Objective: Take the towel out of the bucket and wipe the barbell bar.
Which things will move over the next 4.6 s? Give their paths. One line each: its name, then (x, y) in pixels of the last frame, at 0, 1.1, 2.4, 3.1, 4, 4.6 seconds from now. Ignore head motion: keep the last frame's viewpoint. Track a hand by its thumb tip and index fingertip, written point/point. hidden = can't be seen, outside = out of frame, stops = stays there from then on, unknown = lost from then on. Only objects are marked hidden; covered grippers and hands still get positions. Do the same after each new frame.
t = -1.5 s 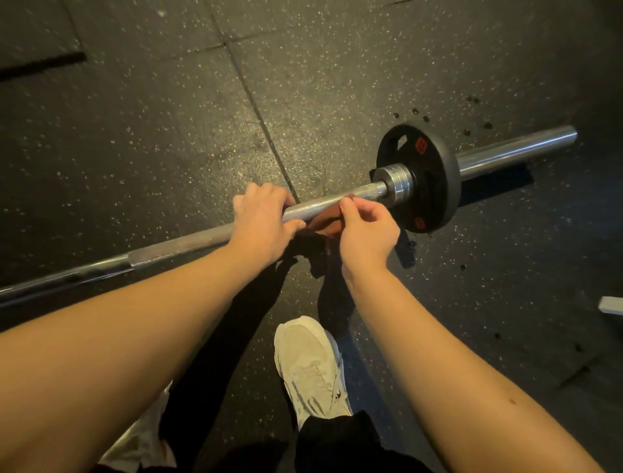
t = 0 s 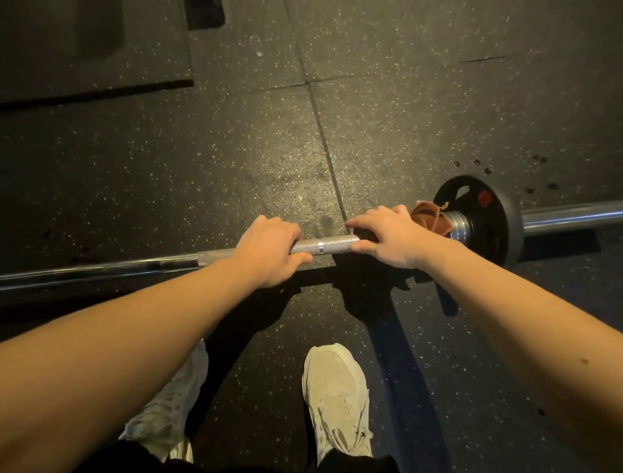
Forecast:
reddish-brown towel: (428, 218) (407, 248) (324, 257) (290, 268) (245, 261) (238, 267)
left hand: (315, 253)/(295, 244) (345, 249)/(328, 238) (280, 251)/(281, 230) (222, 270)/(218, 248) (206, 270)/(201, 249) (204, 270)/(199, 251)
right hand: (354, 241)/(348, 222) (403, 251)/(423, 228) (319, 256)/(313, 244) (302, 256)/(299, 248) (223, 266)/(212, 263) (229, 263)/(225, 257)

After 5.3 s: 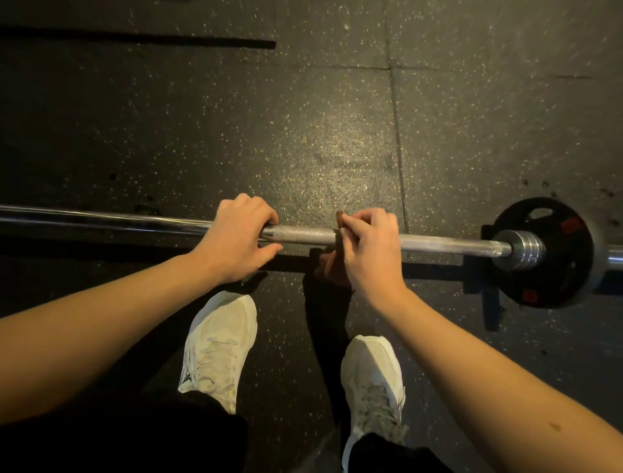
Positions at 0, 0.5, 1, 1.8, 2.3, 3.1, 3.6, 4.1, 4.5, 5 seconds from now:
reddish-brown towel: (339, 256) (337, 252) (344, 252) (397, 248) (452, 258) (361, 262) (455, 261) (349, 256) (356, 265) (354, 224)
left hand: (282, 247)/(278, 224) (294, 246)/(284, 227) (287, 242)/(282, 220) (314, 251)/(311, 231) (323, 247)/(320, 231) (321, 248)/(316, 230) (319, 247)/(315, 230) (320, 244)/(319, 225) (329, 246)/(333, 226) (360, 203)/(362, 200)
right hand: (345, 232)/(344, 219) (328, 247)/(330, 223) (349, 246)/(346, 227) (388, 261)/(381, 236) (458, 260)/(464, 239) (382, 262)/(386, 233) (472, 258)/(486, 240) (363, 251)/(363, 219) (376, 259)/(371, 233) (366, 228)/(390, 204)

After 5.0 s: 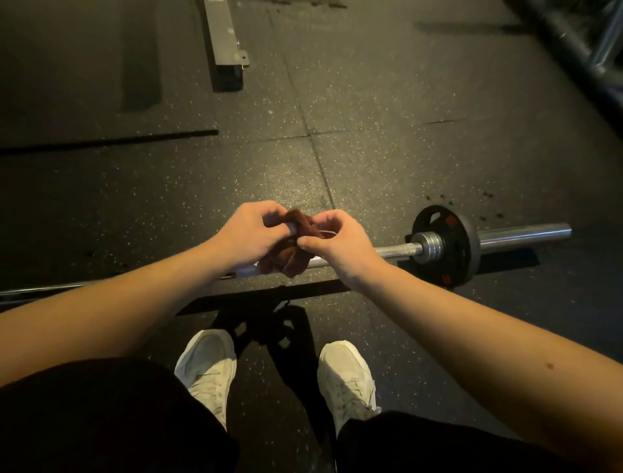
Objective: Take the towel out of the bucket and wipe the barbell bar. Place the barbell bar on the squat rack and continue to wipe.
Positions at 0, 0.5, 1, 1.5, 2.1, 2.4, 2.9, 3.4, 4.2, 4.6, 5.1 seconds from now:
reddish-brown towel: (291, 244) (278, 217) (170, 214) (14, 270) (43, 260) (91, 244) (86, 284) (140, 251) (132, 266) (164, 260) (194, 232)
left hand: (292, 229)/(292, 226) (234, 200)/(239, 196) (146, 207)/(153, 206) (49, 206)/(44, 214) outside/(4, 207) (24, 229)/(19, 178) (93, 235)/(90, 195) (100, 228)/(98, 212) (103, 225)/(89, 220) (95, 229)/(86, 225) (185, 239)/(178, 222)
right hand: (299, 244)/(313, 226) (317, 229)/(311, 219) (228, 159)/(215, 155) (124, 251)/(132, 238) (90, 214)/(108, 218) (120, 173)/(130, 184) (195, 254)/(179, 265) (177, 241)/(167, 250) (160, 253)/(154, 252) (181, 234)/(173, 230) (206, 226)/(202, 219)

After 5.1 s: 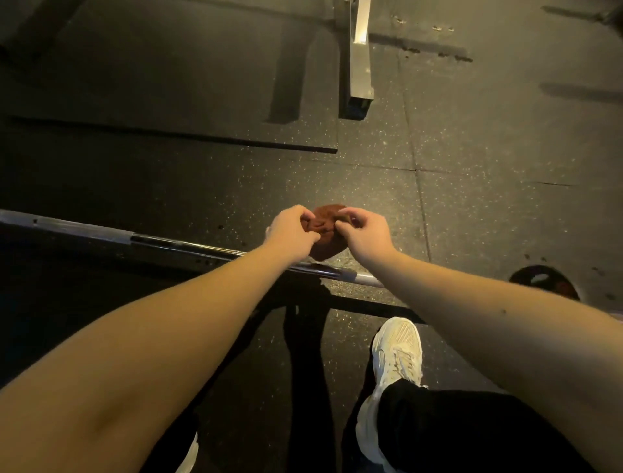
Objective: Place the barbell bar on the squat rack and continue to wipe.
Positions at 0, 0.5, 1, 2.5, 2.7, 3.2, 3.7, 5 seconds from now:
reddish-brown towel: (327, 231) (334, 264) (313, 267) (178, 240) (254, 252) (325, 264) (250, 250) (303, 262)
left hand: (320, 235)/(317, 220) (330, 281)/(333, 252) (298, 275)/(306, 258) (191, 251)/(201, 237) (268, 261)/(276, 256) (325, 273)/(332, 264) (267, 254)/(269, 248) (308, 275)/(314, 261)
right hand: (338, 229)/(335, 222) (336, 277)/(332, 266) (341, 284)/(343, 260) (326, 275)/(326, 264) (326, 275)/(328, 260) (364, 281)/(361, 253) (337, 275)/(336, 260) (347, 288)/(345, 272)

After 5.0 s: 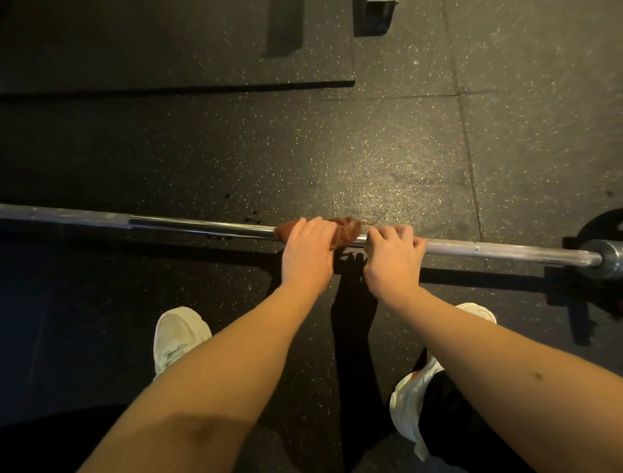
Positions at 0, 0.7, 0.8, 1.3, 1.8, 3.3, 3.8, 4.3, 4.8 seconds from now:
reddish-brown towel: (321, 231) (233, 225) (290, 229) (301, 228) (333, 232) (327, 230) (327, 233) (281, 229) (250, 227)
left hand: (328, 246)/(334, 229) (258, 229)/(260, 225) (313, 239)/(316, 234) (316, 235)/(316, 229) (353, 246)/(354, 226) (342, 235)/(341, 227) (347, 239)/(344, 225) (290, 237)/(293, 219) (272, 235)/(276, 225)
right hand: (375, 257)/(373, 238) (378, 250)/(369, 239) (380, 249)/(370, 239) (373, 243)/(373, 246) (378, 253)/(371, 246) (371, 242)/(371, 236) (383, 256)/(376, 248) (350, 266)/(363, 232) (356, 269)/(367, 230)

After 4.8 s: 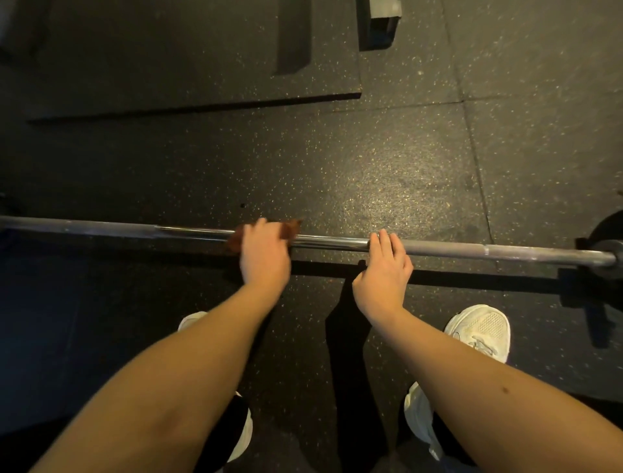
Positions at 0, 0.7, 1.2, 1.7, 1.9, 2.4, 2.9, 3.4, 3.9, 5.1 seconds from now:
reddish-brown towel: (265, 234) (206, 229) (197, 223) (85, 228) (76, 248) (100, 233) (104, 274) (108, 277) (111, 270) (108, 284)
left hand: (286, 241)/(289, 232) (206, 237)/(208, 220) (190, 221)/(197, 217) (58, 190)/(71, 191) (13, 177)/(23, 189) (16, 218)/(38, 231) (18, 262)/(30, 258) (88, 297)/(93, 287) (89, 278)/(97, 271) (30, 305)/(22, 288)
right hand: (367, 273)/(376, 235) (357, 275)/(379, 236) (277, 246)/(282, 215) (88, 244)/(103, 214) (67, 248)/(77, 237) (96, 204)/(92, 199) (91, 246)/(119, 257) (95, 251)/(112, 251) (99, 255)/(108, 251) (148, 235)/(148, 238)

